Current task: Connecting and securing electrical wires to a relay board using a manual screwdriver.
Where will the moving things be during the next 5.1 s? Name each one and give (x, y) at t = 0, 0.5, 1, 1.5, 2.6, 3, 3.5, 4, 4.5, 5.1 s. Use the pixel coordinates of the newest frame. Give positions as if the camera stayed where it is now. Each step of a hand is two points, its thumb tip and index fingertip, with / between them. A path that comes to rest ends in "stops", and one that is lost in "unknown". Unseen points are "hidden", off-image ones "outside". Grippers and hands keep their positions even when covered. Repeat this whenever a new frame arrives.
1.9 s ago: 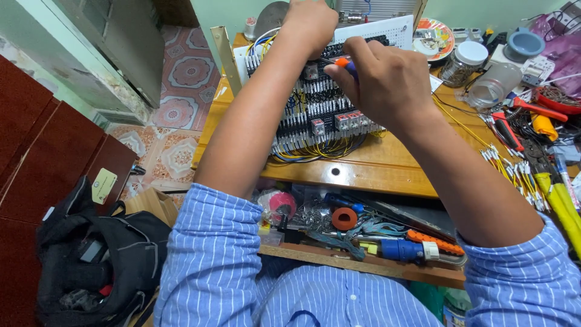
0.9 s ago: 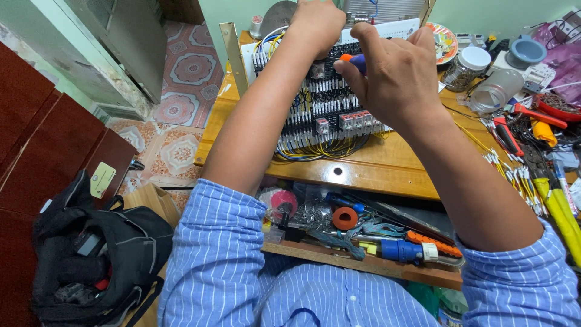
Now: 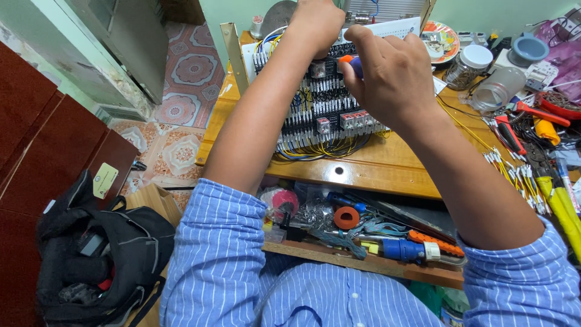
orange and blue screwdriver: (349, 61) (349, 62) (389, 64) (421, 149) (407, 156) stops
white relay board with wiring: (324, 93) (324, 93) (324, 93) (324, 93) (337, 93) (342, 82) (344, 75) (341, 85) stops
left hand: (323, 38)/(333, 29) (317, 44)/(329, 32) (324, 43)/(324, 38) (298, 15)/(306, 14) (255, 106)/(251, 94) (257, 105)/(255, 87) (261, 104)/(260, 85) (262, 103)/(259, 80) (245, 111)/(243, 101) (338, 81)/(343, 41)
right hand: (346, 61)/(354, 38) (344, 59)/(359, 52) (395, 46)/(404, 52) (432, 111)/(432, 120) (416, 123)/(420, 109) stops

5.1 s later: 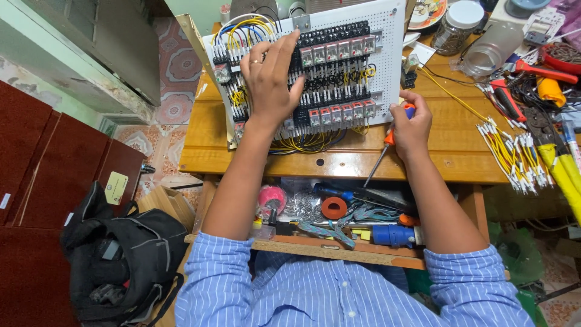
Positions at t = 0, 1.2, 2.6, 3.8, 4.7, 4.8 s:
orange and blue screwdriver: (389, 141) (386, 142) (385, 142) (386, 141) (434, 130) (472, 135)
left hand: (303, 74)/(295, 33) (316, 73)/(311, 42) (325, 69)/(311, 42) (328, 70)/(311, 40) (347, 123)/(337, 91) (351, 152)/(347, 125)
right hand: (393, 105)/(397, 95) (389, 106)/(396, 95) (389, 106)/(395, 95) (389, 106)/(395, 96) (446, 86)/(440, 79) (476, 86)/(476, 76)

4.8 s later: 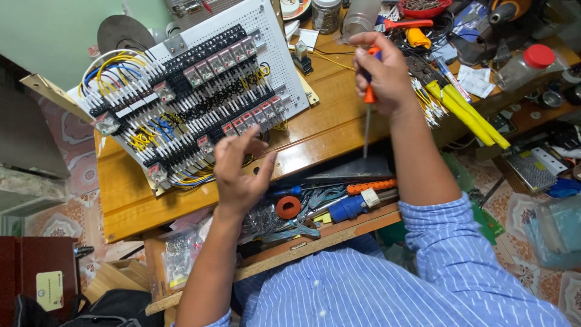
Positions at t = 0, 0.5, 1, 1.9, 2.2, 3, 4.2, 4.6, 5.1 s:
orange and blue screwdriver: (369, 96) (431, 99) (411, 103) (404, 100) (399, 101) (302, 146) (283, 163) (283, 162) (283, 156)
short white wire: hidden hidden hidden hidden (378, 107) (275, 163) (226, 156) (230, 160) (221, 149)
left hand: (273, 152)/(257, 128) (269, 161)/(257, 139) (268, 160)/(255, 139) (269, 161)/(255, 140) (271, 163)/(260, 141) (266, 165)/(266, 161) (252, 155)/(253, 154) (256, 158)/(256, 158) (248, 152)/(250, 151)
right hand: (355, 53)/(351, 44) (414, 113)/(424, 111) (401, 115)/(407, 112) (395, 115)/(408, 115) (397, 114)/(403, 118) (287, 164)/(284, 160) (263, 166)/(263, 165) (265, 164)/(265, 165) (265, 165)/(261, 154)

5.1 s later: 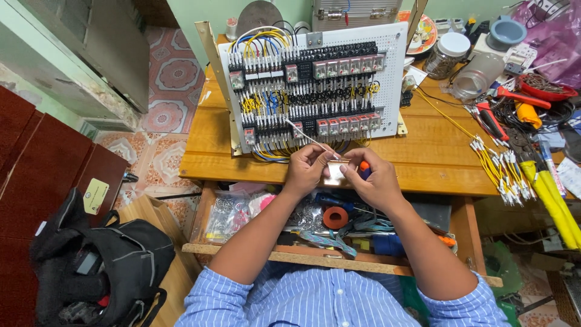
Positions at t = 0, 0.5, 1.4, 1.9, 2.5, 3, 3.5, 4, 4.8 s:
orange and blue screwdriver: (364, 168) (368, 175) (322, 58) (322, 66) hidden hidden hidden hidden hidden
short white wire: (311, 139) (317, 141) (320, 140) (320, 139) (319, 137) (321, 138) (320, 138) (284, 131) (298, 25)
left hand: (333, 151)/(334, 151) (334, 153)/(334, 156) (333, 157)/(334, 158) (335, 157)/(336, 157) (335, 159)/(336, 159) (335, 159)/(335, 160) (335, 160)/(336, 162) (318, 142)/(323, 144) (302, 34)/(301, 27)
right hand: (344, 169)/(345, 157) (364, 165)/(364, 141) (321, 53)/(318, 51) (317, 63)/(313, 63) (298, 58)/(280, 46) (308, 63)/(291, 47) (314, 65)/(283, 43) (322, 67)/(298, 58) (342, 47)/(346, 44)

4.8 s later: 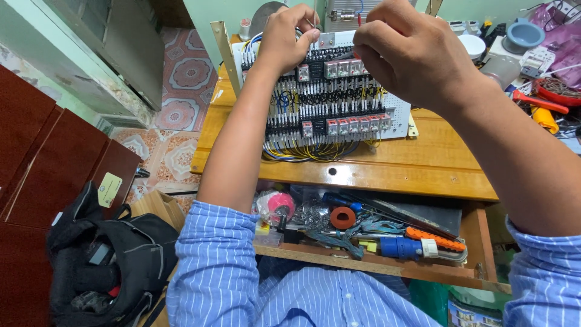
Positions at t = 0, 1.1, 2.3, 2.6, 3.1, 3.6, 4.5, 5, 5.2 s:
orange and blue screwdriver: hidden hidden (320, 56) (322, 55) (322, 65) (419, 116) (409, 147) stops
left hand: (317, 32)/(316, 25) (315, 33)/(314, 30) (311, 36)/(313, 33) (312, 36)/(313, 34) (311, 36)/(314, 35) (316, 24)/(311, 26) (359, 26)/(353, 28) (348, 33)/(342, 35) (347, 37)/(350, 25)
right hand: (359, 43)/(364, 40) (342, 48)/(348, 45) (319, 63)/(329, 44) (320, 58)/(333, 38) (319, 65)/(337, 63) (443, 102)/(444, 108) (426, 135)/(428, 139) stops

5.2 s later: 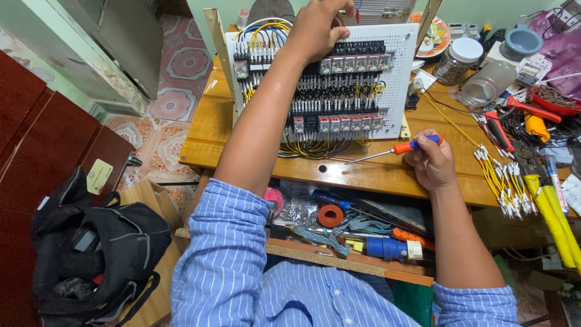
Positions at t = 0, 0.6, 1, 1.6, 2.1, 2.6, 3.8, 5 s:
orange and blue screwdriver: (400, 149) (412, 65) (388, 52) (368, 47) (352, 45) (365, 43) (358, 42) hidden
right hand: (419, 138)/(419, 140) (422, 77)/(435, 66) (387, 52)/(402, 44) (377, 54)/(378, 40) (357, 45)/(359, 35) (371, 45)/(375, 35) (354, 42)/(369, 37) (360, 40)/(357, 36)

